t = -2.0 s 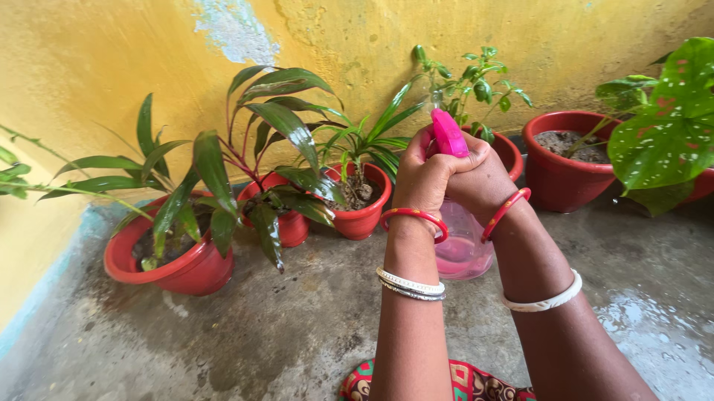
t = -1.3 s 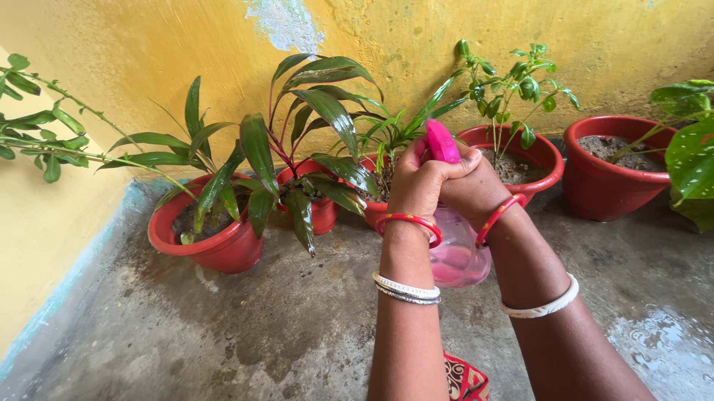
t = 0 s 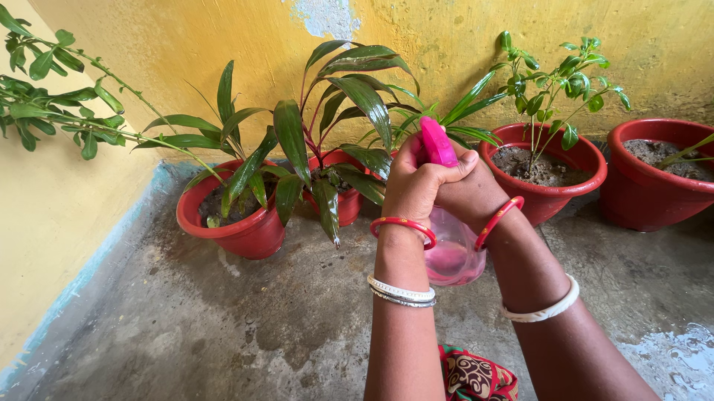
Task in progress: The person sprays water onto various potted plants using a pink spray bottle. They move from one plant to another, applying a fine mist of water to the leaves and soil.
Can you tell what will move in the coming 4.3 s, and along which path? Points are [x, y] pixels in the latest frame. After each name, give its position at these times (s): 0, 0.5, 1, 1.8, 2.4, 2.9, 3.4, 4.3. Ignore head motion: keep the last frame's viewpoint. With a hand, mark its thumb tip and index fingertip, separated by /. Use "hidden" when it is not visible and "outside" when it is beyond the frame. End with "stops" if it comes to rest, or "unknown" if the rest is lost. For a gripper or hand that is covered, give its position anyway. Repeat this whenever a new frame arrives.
pink spray bottle with clear body: [446, 219] [453, 221] [468, 208] [440, 222] [365, 227] [358, 230] [352, 235] [334, 237]
left hand: [471, 156]/[448, 139] [479, 161]/[457, 140] [502, 156]/[484, 127] [462, 164]/[440, 147] [373, 165]/[353, 152] [368, 170]/[348, 154] [359, 177]/[337, 156] [338, 173]/[314, 154]
right hand: [414, 183]/[414, 150] [421, 183]/[422, 155] [440, 163]/[450, 148] [410, 186]/[407, 166] [335, 192]/[330, 176] [326, 196]/[324, 185] [317, 203]/[313, 184] [294, 207]/[292, 181]

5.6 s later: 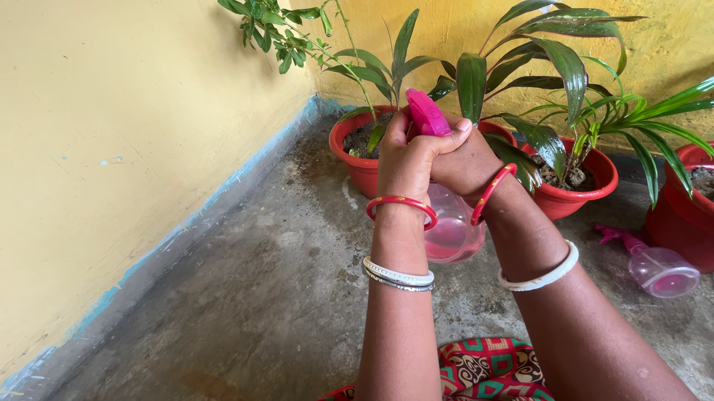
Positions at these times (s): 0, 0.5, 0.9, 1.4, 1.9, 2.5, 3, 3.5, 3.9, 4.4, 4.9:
pink spray bottle with clear body: [442, 197] [434, 205] [440, 204] [472, 203] [507, 205] [549, 207] [587, 214] [626, 223] [643, 228] [658, 237] [690, 245]
left hand: [465, 124]/[437, 106] [455, 138]/[430, 114] [463, 137]/[441, 115] [503, 138]/[476, 111] [545, 142]/[512, 113] [601, 142]/[571, 120] [654, 147]/[623, 123] [698, 162]/[663, 133] outside/[689, 144] outside/[712, 155] outside
right hand: [405, 158]/[409, 138] [394, 168]/[397, 138] [405, 166]/[405, 141] [440, 166]/[447, 148] [474, 162]/[478, 136] [519, 160]/[526, 137] [555, 169]/[563, 148] [593, 172]/[606, 146] [612, 175]/[627, 152] [628, 181]/[643, 152] [668, 186]/[684, 158]

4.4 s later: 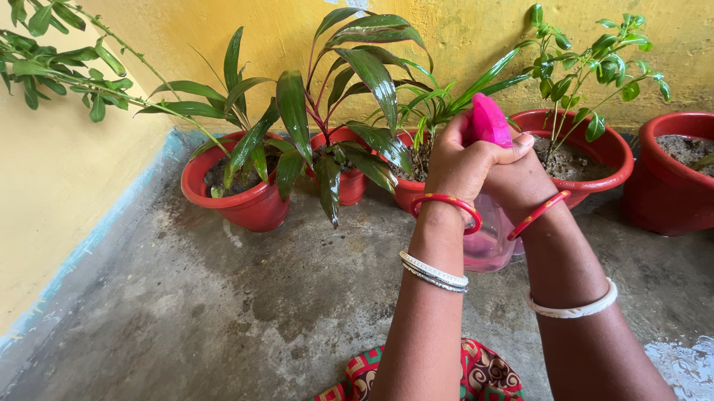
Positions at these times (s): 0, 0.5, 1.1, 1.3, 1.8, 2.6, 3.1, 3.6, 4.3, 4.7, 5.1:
pink spray bottle with clear body: [486, 204] [511, 204] [570, 206] [580, 206] [580, 208] [648, 209] outside outside outside outside outside
left hand: [525, 141]/[503, 122] [555, 140]/[531, 120] [637, 137]/[608, 117] [649, 137]/[622, 119] [646, 143]/[623, 120] outside/[710, 113] outside outside outside outside outside
right hand: [454, 159]/[459, 129] [484, 155]/[490, 127] [542, 151]/[551, 129] [550, 150]/[562, 118] [553, 155]/[564, 127] [620, 149]/[639, 119] [707, 157]/outside outside outside outside outside

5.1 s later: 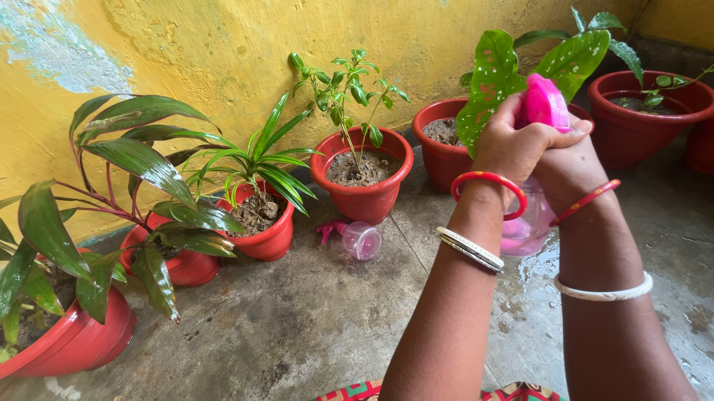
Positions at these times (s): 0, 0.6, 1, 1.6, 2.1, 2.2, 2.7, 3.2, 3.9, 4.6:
pink spray bottle with clear body: [531, 189] [524, 188] [545, 192] [608, 192] [638, 201] [644, 202] [630, 200] [547, 192] [474, 194] [436, 197]
left hand: [583, 131]/[550, 102] [573, 127]/[544, 104] [601, 134]/[575, 101] [681, 134]/[653, 93] outside/[689, 101] outside/[695, 106] [712, 138]/[682, 102] [605, 130]/[579, 98] [507, 130]/[490, 98] [461, 132]/[440, 100]
right hand: [504, 136]/[514, 108] [506, 140]/[518, 107] [520, 136]/[534, 101] [579, 124]/[600, 83] [610, 131]/[639, 86] [615, 130]/[645, 85] [606, 135]/[636, 87] [524, 135]/[543, 88] [441, 146]/[451, 118] [401, 153]/[410, 125]

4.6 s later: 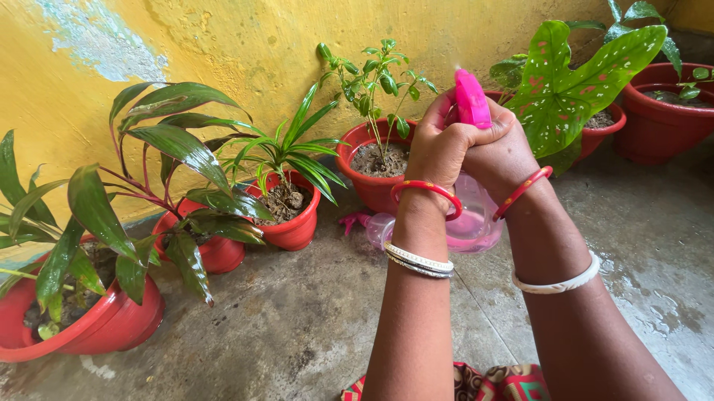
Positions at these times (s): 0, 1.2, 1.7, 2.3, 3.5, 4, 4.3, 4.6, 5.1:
pink spray bottle with clear body: [470, 186] [621, 186] [622, 188] [624, 193] [664, 182] [687, 179] [694, 176] [685, 177] [705, 183]
left hand: [501, 120]/[478, 87] [690, 115]/[671, 92] [690, 123]/[667, 104] [691, 134]/[667, 115] outside outside outside outside outside
right hand: [436, 141]/[446, 112] [592, 126]/[607, 96] [602, 135]/[611, 110] [608, 146]/[615, 119] [644, 134]/[660, 103] [668, 133]/[674, 109] [672, 133]/[681, 109] [662, 136]/[674, 108] [690, 143]/[710, 119]

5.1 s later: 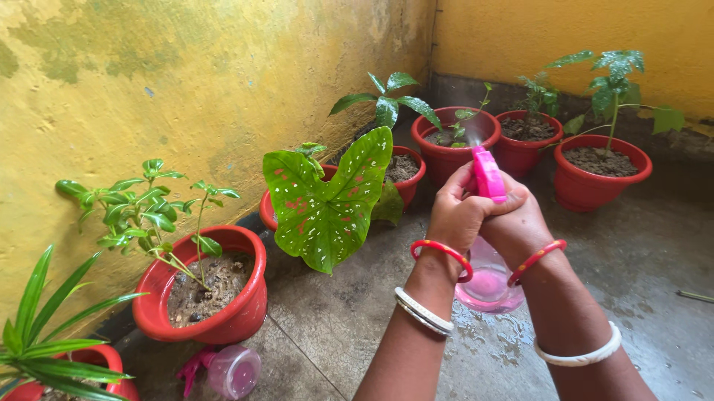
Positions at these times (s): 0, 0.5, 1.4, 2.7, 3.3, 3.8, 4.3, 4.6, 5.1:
pink spray bottle with clear body: [485, 245] [515, 237] [499, 235] [543, 238] [582, 224] [575, 187] [581, 213] [574, 218] [534, 218]
left hand: [516, 196]/[496, 159] [549, 176]/[527, 157] [536, 167]/[520, 163] [588, 176]/[566, 156] [633, 163]/[608, 147] [636, 106]/[610, 120] [636, 137]/[611, 127] [610, 146]/[596, 135] [565, 165]/[551, 149]
right hand: [463, 207]/[467, 182] [498, 222]/[484, 198] [475, 199]/[478, 179] [522, 197]/[525, 177] [562, 171]/[567, 162] [552, 134]/[556, 134] [552, 161]/[558, 154] [543, 168]/[545, 160] [513, 183]/[515, 171]

